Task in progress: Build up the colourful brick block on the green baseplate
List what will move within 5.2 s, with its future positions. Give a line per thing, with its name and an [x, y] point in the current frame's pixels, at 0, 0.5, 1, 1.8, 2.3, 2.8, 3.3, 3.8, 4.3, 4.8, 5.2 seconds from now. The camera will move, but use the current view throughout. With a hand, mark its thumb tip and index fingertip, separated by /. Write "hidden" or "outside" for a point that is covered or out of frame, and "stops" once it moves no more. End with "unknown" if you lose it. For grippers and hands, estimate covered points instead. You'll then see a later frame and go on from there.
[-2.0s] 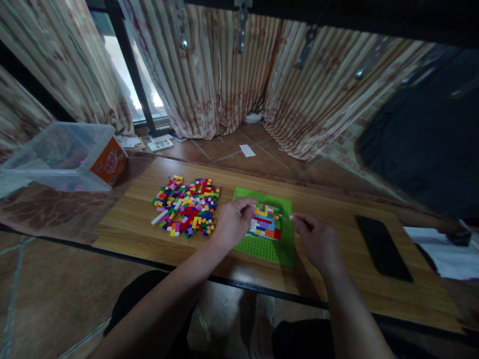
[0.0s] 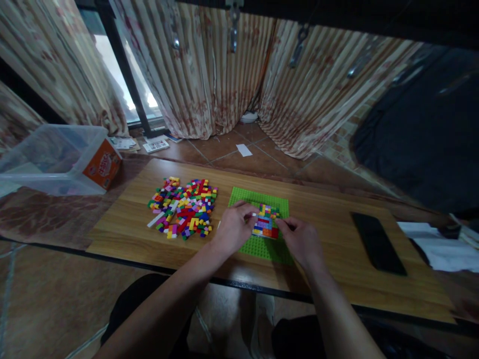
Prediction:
small pale pink brick: [254, 214] [265, 215] [272, 216] hidden hidden hidden hidden hidden hidden hidden hidden
left hand: [253, 218]/[262, 215] [262, 217]/[272, 218] [270, 219]/[276, 215] [272, 218]/[276, 209] [265, 218]/[270, 204] [268, 217]/[271, 205] [269, 216]/[271, 205] [266, 215]/[271, 204] [256, 202]/[254, 197] [236, 211]/[236, 200] [218, 229]/[225, 225]
right hand: [277, 218]/[276, 227] [286, 211]/[281, 223] [284, 211]/[278, 223] [282, 212]/[274, 220] [279, 212]/[274, 218] [277, 213]/[273, 219] [275, 213]/[273, 221] [289, 205]/[277, 220] [283, 206]/[272, 222] [285, 206]/[276, 215] [294, 210]/[285, 219]

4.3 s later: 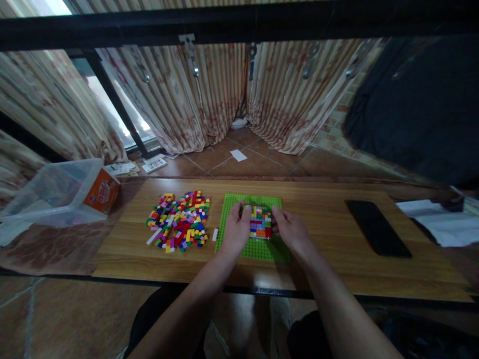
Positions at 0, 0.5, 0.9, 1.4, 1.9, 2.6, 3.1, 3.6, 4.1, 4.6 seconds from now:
small white brick: hidden hidden hidden hidden [275, 213] [270, 217] [268, 219] stops
long white brick: [215, 234] hidden hidden hidden [242, 224] [247, 225] [247, 223] [247, 224] hidden hidden
left hand: [247, 206]/[246, 201] [229, 218]/[228, 206] [215, 238]/[222, 232] [216, 238]/[224, 231] [244, 222]/[241, 219] [245, 221]/[244, 223] [244, 225]/[244, 229] [245, 226]/[247, 221] [246, 226]/[250, 223] [246, 226]/[250, 226]
right hand: [274, 206]/[268, 223] [276, 205]/[272, 215] [285, 208]/[280, 219] [282, 210]/[276, 215] [279, 214]/[274, 217] [274, 218]/[270, 221] [272, 219]/[268, 222] stops

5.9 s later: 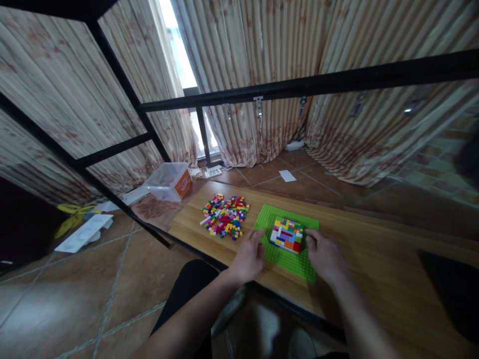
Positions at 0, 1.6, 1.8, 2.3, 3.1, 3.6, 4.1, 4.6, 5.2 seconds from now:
left hand: [260, 249]/[268, 233] [257, 330]/[263, 332] [245, 312]/[265, 319] [246, 225]/[253, 225] [214, 209]/[215, 212] [226, 214]/[230, 213] [234, 219]/[237, 216] [243, 219]/[243, 218] [238, 214]/[240, 210]
right hand: [309, 237]/[303, 233] [241, 237]/[241, 231] [246, 234]/[245, 232] [244, 229]/[243, 231] [244, 232]/[242, 235] [244, 234]/[242, 236] [243, 226]/[242, 226] [241, 218]/[243, 218] [244, 218]/[246, 218]

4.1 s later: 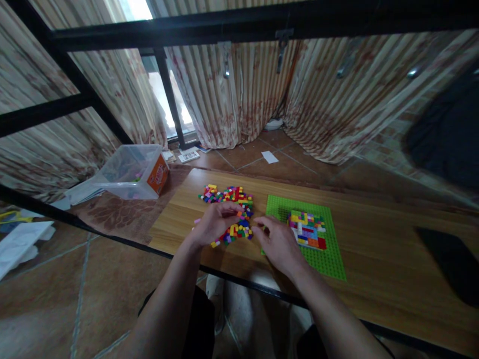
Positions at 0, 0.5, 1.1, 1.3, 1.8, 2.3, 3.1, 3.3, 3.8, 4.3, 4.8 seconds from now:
small orange brick: [239, 214] [254, 216] [249, 213] [248, 210] [261, 210] [289, 220] [309, 219] [311, 222] [312, 228] [309, 230] [311, 233]
left hand: [244, 220]/[246, 216] [261, 221]/[257, 218] [252, 215]/[251, 209] [251, 211]/[252, 205] [264, 214]/[263, 210] [289, 227]/[292, 221] [306, 224]/[309, 211] [306, 224]/[310, 213] [289, 223]/[295, 212] [284, 223]/[291, 214] [235, 223]/[249, 220]
right hand: [254, 227]/[251, 226] [255, 219]/[254, 217] [257, 218]/[256, 216] [257, 223]/[252, 222] [262, 222]/[252, 217] [320, 207]/[312, 204] [315, 226]/[308, 222] [314, 226]/[309, 226] [316, 231]/[313, 230] [312, 233]/[308, 232] [314, 237]/[310, 233]

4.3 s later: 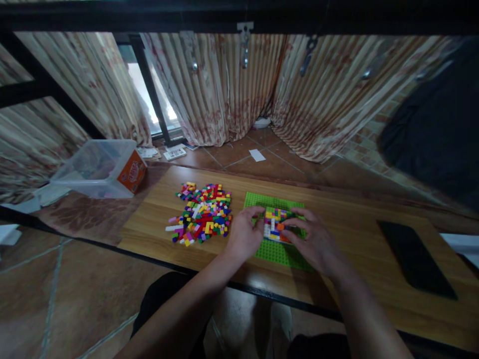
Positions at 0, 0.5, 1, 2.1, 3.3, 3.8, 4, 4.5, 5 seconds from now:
small blue brick: hidden hidden hidden [260, 215] [278, 217] [279, 221] stops
left hand: [258, 220]/[265, 211] [210, 221]/[225, 218] [214, 224]/[226, 221] [258, 217]/[258, 216] [267, 219]/[268, 211] [272, 218]/[266, 208] [272, 219]/[267, 208] [272, 219]/[267, 209] [266, 219]/[268, 210]
right hand: [283, 230]/[281, 228] [285, 233]/[282, 230] [284, 232]/[282, 225] [286, 221]/[281, 217] [283, 220]/[282, 219] [282, 220]/[282, 217] [285, 219]/[283, 216] [282, 220]/[283, 217] [283, 231]/[284, 223]

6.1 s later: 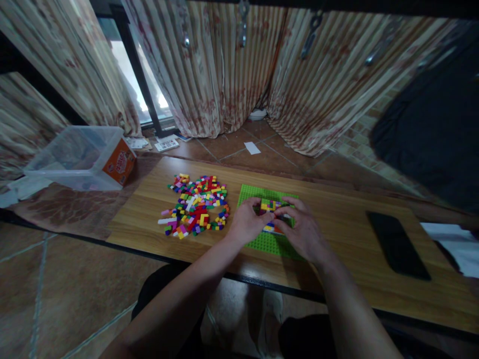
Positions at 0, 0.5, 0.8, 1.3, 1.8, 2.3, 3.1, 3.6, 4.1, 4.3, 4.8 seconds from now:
small yellow brick: hidden hidden hidden hidden hidden hidden [216, 222] [220, 213] [250, 206] [258, 209] [277, 212]
left hand: [273, 214]/[266, 208] [268, 213]/[266, 206] [269, 213]/[265, 206] [269, 213]/[264, 204] [271, 212]/[262, 202] [217, 178]/[217, 175] [194, 177]/[193, 174] [205, 180]/[204, 177] [251, 204]/[248, 215] [264, 208]/[259, 215] [280, 212]/[276, 220]
right hand: [274, 218]/[274, 217] [274, 217]/[274, 218] [273, 217]/[273, 216] [279, 218]/[281, 214] [303, 201]/[301, 202] [240, 226]/[231, 225] [216, 223]/[213, 217] [219, 215]/[217, 212] [250, 211]/[248, 205] [257, 212]/[255, 208] [278, 217]/[275, 211]

